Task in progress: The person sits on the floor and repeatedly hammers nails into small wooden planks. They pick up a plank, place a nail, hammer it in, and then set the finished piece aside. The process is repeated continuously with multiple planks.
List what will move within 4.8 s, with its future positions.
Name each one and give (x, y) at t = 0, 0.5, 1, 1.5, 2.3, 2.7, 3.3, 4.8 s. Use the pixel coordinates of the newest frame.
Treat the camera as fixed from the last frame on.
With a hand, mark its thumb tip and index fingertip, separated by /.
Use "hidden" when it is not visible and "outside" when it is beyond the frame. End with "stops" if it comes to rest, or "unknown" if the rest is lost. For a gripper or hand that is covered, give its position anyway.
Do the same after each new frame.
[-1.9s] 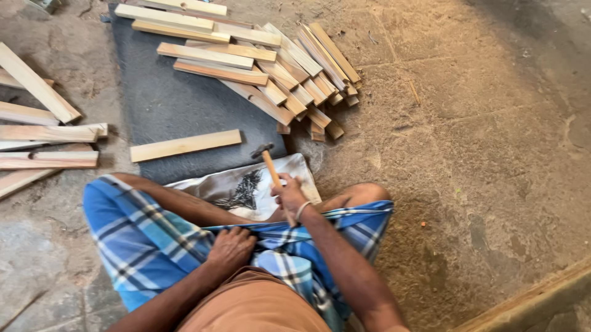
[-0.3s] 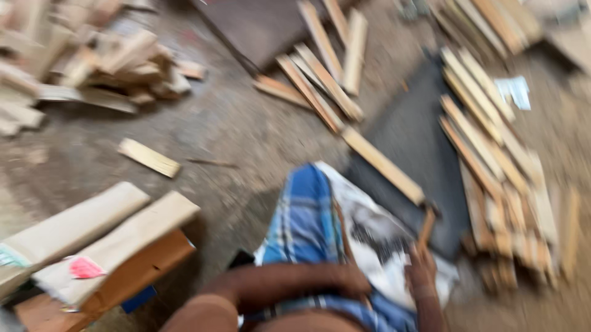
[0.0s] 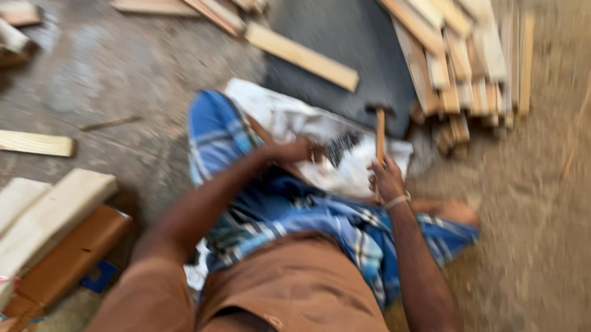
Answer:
wooden-handled hammer: (380, 143) (383, 135) (383, 128) (377, 129) (370, 123) (376, 137) (363, 139) (368, 115)
pale wooden plank: (301, 56) (305, 52) (297, 67) stops
left hand: (318, 171)/(320, 165) (317, 77)/(324, 59) (306, 129)/(311, 123) (313, 137)/(317, 134) (327, 147)/(336, 138) (321, 149)/(332, 138) (330, 150)/(329, 146) (342, 93)/(346, 73)
right hand: (371, 160)/(371, 161) (373, 154)/(370, 155) (375, 150)/(372, 146) (373, 154)/(373, 148) (360, 146)/(361, 148) (367, 156)/(366, 156) (357, 162)/(356, 157) (367, 143)/(377, 136)

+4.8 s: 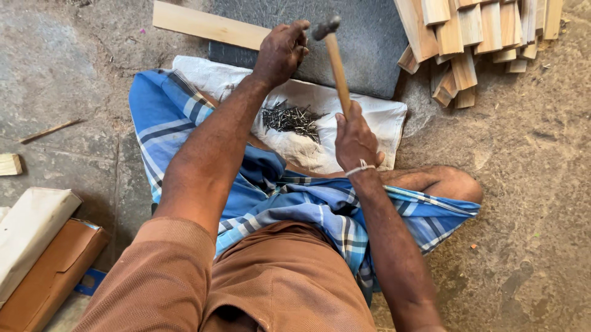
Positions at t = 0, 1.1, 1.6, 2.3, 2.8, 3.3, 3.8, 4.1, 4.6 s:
wooden-handled hammer: (339, 78) (343, 123) (346, 115) (333, 111) (345, 88) (346, 86) (353, 52) (343, 61) (347, 63)
pale wooden plank: (226, 30) (160, 15) (253, 53) (230, 27) (230, 27) (230, 24) (228, 19) stops
left hand: (307, 51)/(307, 24) outside (217, 30)/(195, 11) (305, 121)/(308, 111) (299, 93)/(295, 84) (306, 24)/(309, 9) (301, 24)/(304, 19) (300, 26)/(304, 12) (293, 42)/(299, 6)
right hand: (340, 114)/(353, 103) (343, 131)/(342, 138) (345, 124)/(341, 127) (334, 121)/(334, 128) (333, 107)/(333, 115) (334, 112)/(334, 120) (345, 104)/(357, 92) (346, 107)/(358, 95) (345, 105)/(347, 107)

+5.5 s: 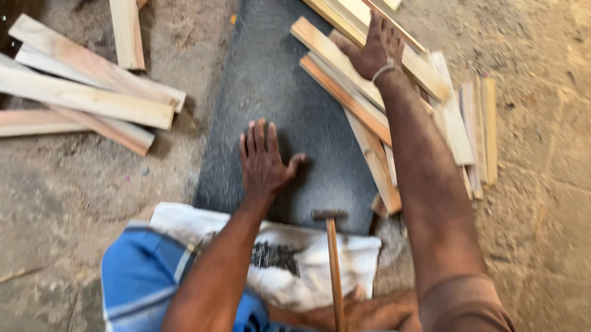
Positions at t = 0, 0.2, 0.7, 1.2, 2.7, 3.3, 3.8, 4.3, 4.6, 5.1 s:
pale wooden plank: hidden hidden outside outside (372, 97) (328, 168) (336, 257) (268, 235) (250, 228) (227, 213)
reddish-brown wooden plank: (397, 28) (397, 28) (397, 28) (376, 22) hidden hidden (392, 238) stops
bunch of wooden planks: (356, 51) (352, 50) (310, 117) (316, 138) stops
left hand: (301, 156)/(268, 126) (305, 160)/(270, 124) (303, 169)/(280, 127) (319, 179)/(310, 146) (336, 176)/(317, 142) (297, 331)/(297, 311) outside outside outside outside
right hand: (337, 45)/(375, 7) (338, 19)/outside (312, 114)/(323, 85) (368, 12)/outside (391, 143)/(423, 118) (366, 191)/(374, 172) (373, 274)/(343, 263) (294, 263)/(307, 227) (293, 249)/(294, 222) (279, 228)/(274, 212)

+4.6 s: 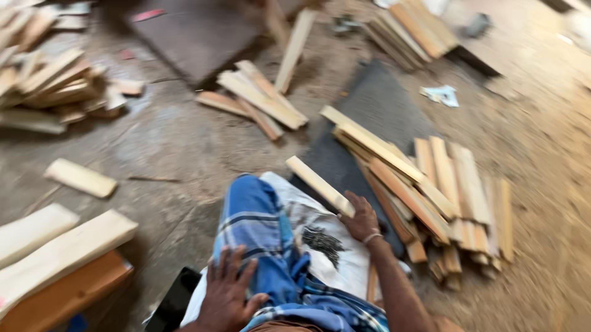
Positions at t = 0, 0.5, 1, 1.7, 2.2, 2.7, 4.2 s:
wooden-handled hammer: (373, 272) (373, 272) (377, 241) (369, 226) (371, 224) (376, 217) (374, 236)
pale wooden plank: (321, 186) (313, 169) (319, 165) (319, 165) (319, 162) (315, 164) (308, 165)
left hand: (262, 298)/(251, 264) (286, 283)/(283, 248) (332, 233)/(334, 229) (331, 218)/(334, 216) (351, 179)/(358, 176) (349, 181)/(354, 177) (280, 136)/(266, 132)
right hand: (340, 221)/(346, 202) (338, 197)/(338, 186) (365, 260)/(384, 248) (363, 243)/(361, 241) (364, 244)/(361, 239) (370, 237)/(370, 244) (364, 249)/(364, 255)

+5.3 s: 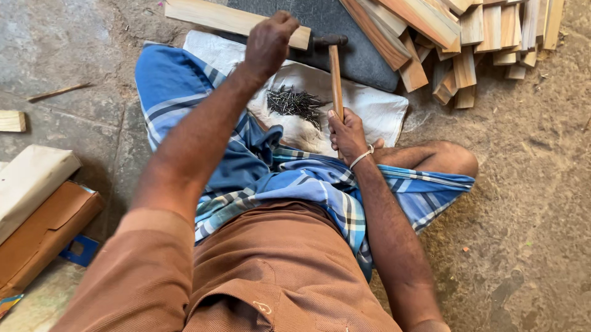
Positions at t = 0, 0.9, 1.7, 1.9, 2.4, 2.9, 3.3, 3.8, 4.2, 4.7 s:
wooden-handled hammer: (336, 88) (337, 53) (327, 56) (333, 53) (344, 70) (327, 114) (327, 114) (333, 112) (337, 111) (343, 83)
pale wooden plank: (237, 21) (231, 24) (235, 23) (227, 20) (233, 21) outside hidden hidden hidden hidden
reddish-brown wooden plank: (414, 13) (414, 13) (414, 13) (414, 13) (414, 13) outside (327, 11) (260, 39) (238, 20) (234, 19)
left hand: (286, 32)/(295, 29) (306, 37)/(303, 19) (305, 53)/(304, 25) (305, 53)/(304, 13) (297, 64)/(306, 30) outside (295, 108)/(296, 105) (312, 121)/(313, 115) (274, 37)/(277, 35) (310, 37)/(312, 20)
right hand: (329, 112)/(331, 119) (342, 100)/(353, 98) (334, 105)/(345, 105) (340, 105)/(348, 104) (344, 117)/(350, 118) (400, 56)/(426, 13) (379, 75)/(360, 81) (316, 67)/(315, 53) (331, 133)/(347, 114) (339, 111)/(338, 121)

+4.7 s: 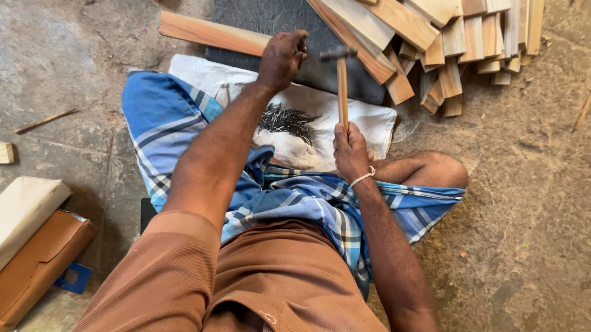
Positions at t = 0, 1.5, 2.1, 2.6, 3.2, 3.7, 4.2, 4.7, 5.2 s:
wooden-handled hammer: (343, 97) (334, 103) (330, 112) (326, 112) (321, 109) (326, 113) (323, 112) (324, 110) (329, 104)
reddish-brown wooden plank: (231, 38) outside (213, 62) stops
left hand: (304, 54)/(306, 38) outside (264, 70)/(259, 65) (282, 117)/(287, 113) (278, 113)/(282, 108) (280, 114)/(281, 102) (281, 115)/(282, 99) (274, 118)/(285, 105) (275, 130)/(280, 120)
right hand: (337, 124)/(336, 133) (330, 125)/(331, 131) (326, 125)/(326, 130) (322, 123)/(323, 129) (321, 125)/(323, 131) (320, 123)/(321, 128) (316, 123)/(319, 128) (316, 122)/(316, 124) (316, 119)/(317, 122)

